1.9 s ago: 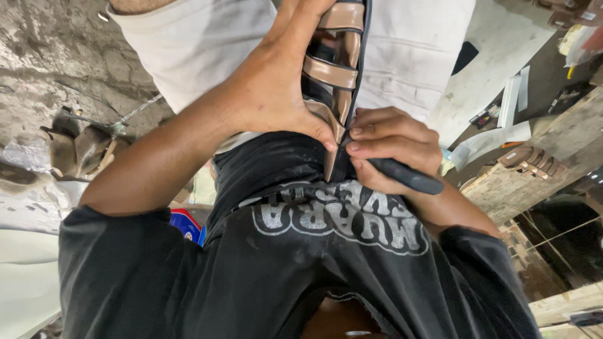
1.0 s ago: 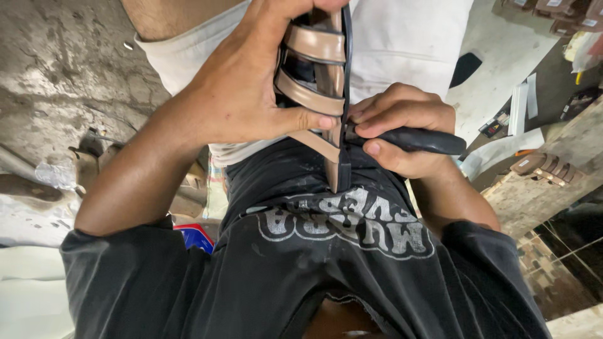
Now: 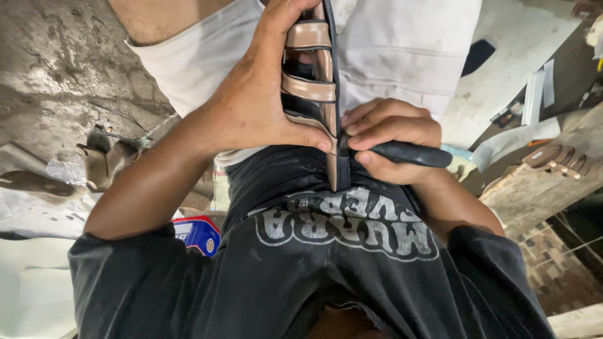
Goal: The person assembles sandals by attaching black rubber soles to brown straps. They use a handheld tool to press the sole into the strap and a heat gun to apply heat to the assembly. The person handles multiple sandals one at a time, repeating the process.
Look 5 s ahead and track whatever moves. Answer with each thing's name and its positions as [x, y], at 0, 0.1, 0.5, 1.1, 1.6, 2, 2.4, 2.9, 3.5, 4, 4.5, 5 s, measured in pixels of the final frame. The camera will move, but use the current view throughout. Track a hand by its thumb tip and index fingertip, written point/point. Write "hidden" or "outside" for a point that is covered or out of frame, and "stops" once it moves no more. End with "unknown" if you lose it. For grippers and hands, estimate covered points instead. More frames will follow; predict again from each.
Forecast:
brown strappy sandal with black sole: [317, 85] [319, 90] [330, 89] [341, 86] [354, 99] [373, 61] [368, 77] [365, 87] [368, 95] [336, 116] [332, 130] [345, 120]
black T-shaped hand tool: [400, 153] [400, 157] [434, 148] [448, 152] [485, 142] [504, 116] [496, 129] [486, 129] [495, 174] [427, 150] [419, 151] [427, 152]
left hand: [325, 150]/[306, 8] [326, 153]/[311, 11] [321, 156]/[324, 19] [353, 160]/outside [372, 146]/[384, 8] [389, 101]/outside [380, 121]/[398, 29] [383, 117]/[403, 52] [371, 170]/[418, 42] [348, 149]/[370, 107] [344, 157]/[369, 124] [367, 149]/[370, 96]
right hand: [354, 153]/[354, 141] [352, 158]/[353, 149] [384, 153]/[382, 138] [382, 158]/[382, 141] [404, 146]/[405, 125] [428, 111]/[435, 84] [411, 129]/[411, 112] [419, 128]/[421, 108] [416, 170]/[419, 157] [377, 153]/[377, 142] [375, 159]/[374, 147] [368, 155]/[379, 118]

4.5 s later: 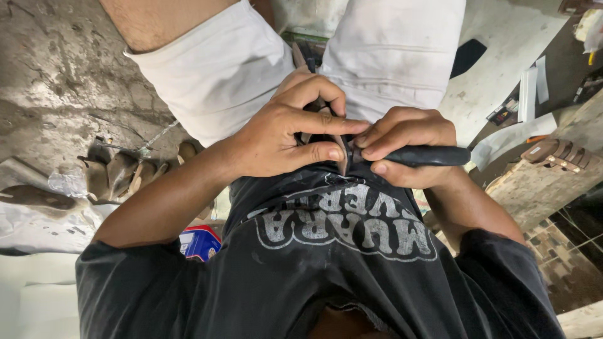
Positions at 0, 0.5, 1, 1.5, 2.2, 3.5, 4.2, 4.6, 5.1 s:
brown strappy sandal with black sole: [325, 137] [338, 126] [313, 96] [323, 106] [331, 105] [340, 99] [344, 110] [344, 116] [343, 133]
black T-shaped hand tool: [415, 155] [419, 155] [400, 170] [410, 180] [421, 172] [421, 151] [422, 145] [435, 126] [427, 130]
left hand: [339, 164]/[362, 130] [361, 155]/[362, 102] [316, 155]/[315, 30] [331, 182]/[334, 51] [333, 179]/[353, 74] [335, 150]/[324, 5] [342, 133]/[336, 11] [344, 129]/[340, 13] [341, 124]/[343, 22]
right hand: [370, 163]/[369, 152] [362, 160]/[372, 123] [354, 184]/[355, 160] [359, 185]/[359, 176] [365, 183]/[366, 169] [381, 164]/[379, 150] [373, 156]/[376, 144] [375, 145]/[377, 132] [378, 141]/[380, 126]

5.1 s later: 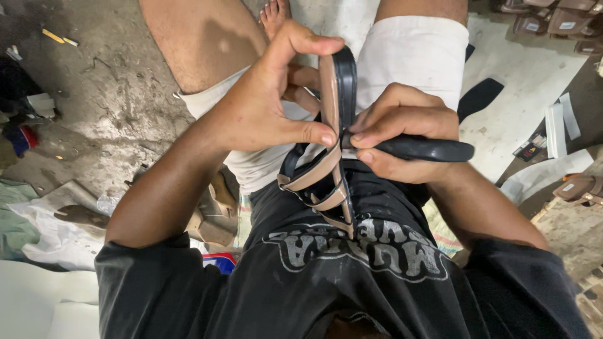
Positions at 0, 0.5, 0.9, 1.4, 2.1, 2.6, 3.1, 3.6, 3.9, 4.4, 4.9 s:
brown strappy sandal with black sole: [330, 146] [331, 144] [328, 128] [333, 135] [331, 124] [406, 69] outside [422, 22] [423, 28] stops
black T-shaped hand tool: [415, 148] [436, 132] [415, 176] [417, 185] [395, 130] [396, 144] stops
left hand: [330, 139]/[324, 57] [333, 138]/[328, 51] [327, 178]/[330, 80] [345, 200]/[342, 106] [343, 182]/[352, 82] [350, 99]/[400, 81] outside outside outside outside outside
right hand: [362, 153]/[362, 139] [380, 154]/[377, 141] [371, 190]/[369, 179] [365, 199]/[364, 186] [398, 147]/[396, 108] [473, 115]/[454, 95] [451, 23]/[440, 21] [394, 18]/[400, 6] [398, 1]/outside [399, 2]/outside outside

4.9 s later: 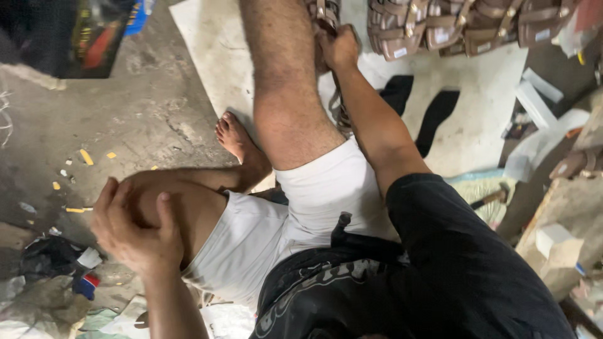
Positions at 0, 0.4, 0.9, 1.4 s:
brown strappy sandal with pearl studs: [325, 21] [337, 51] [322, 234] [302, 269]
left hand: [165, 193]/[132, 186] [262, 201]/[204, 169] [316, 302]/[271, 238] [264, 325]/[282, 301]
right hand: [324, 33]/[336, 28] [358, 88]/[361, 73] [343, 242]/[335, 235] [329, 272]/[317, 258]

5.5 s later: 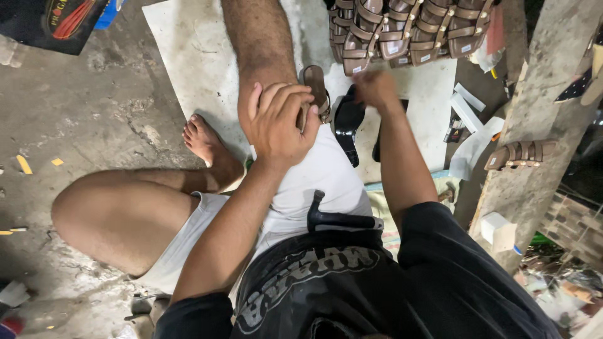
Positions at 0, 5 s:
black rubber sole: [349, 122] [381, 286]
left hand: [312, 106]/[308, 101] [194, 119]/[196, 122]
right hand: [357, 66]/[366, 67] outside/[502, 335]

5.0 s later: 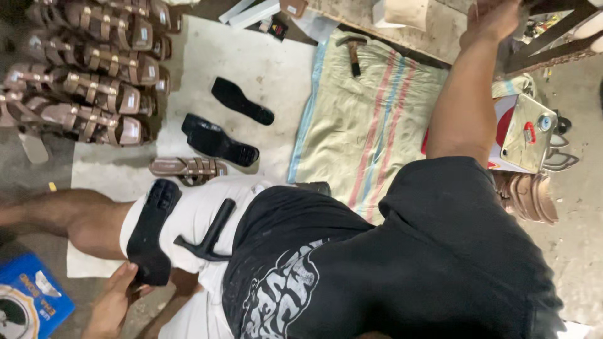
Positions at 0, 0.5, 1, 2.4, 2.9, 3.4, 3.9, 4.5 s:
brown strappy sandal with pearl studs: [75, 119] [75, 119] [75, 119] [63, 178] [62, 171] [73, 171] [123, 145] [83, 161]
black rubber sole: [152, 234] outside stops
left hand: [131, 267]/[144, 262] [121, 263]/[118, 263] [43, 256]/outside outside outside outside/[11, 274] outside/[64, 231] outside
right hand: outside outside outside [137, 337]/outside outside [60, 306]/outside outside [145, 267]/[124, 262]

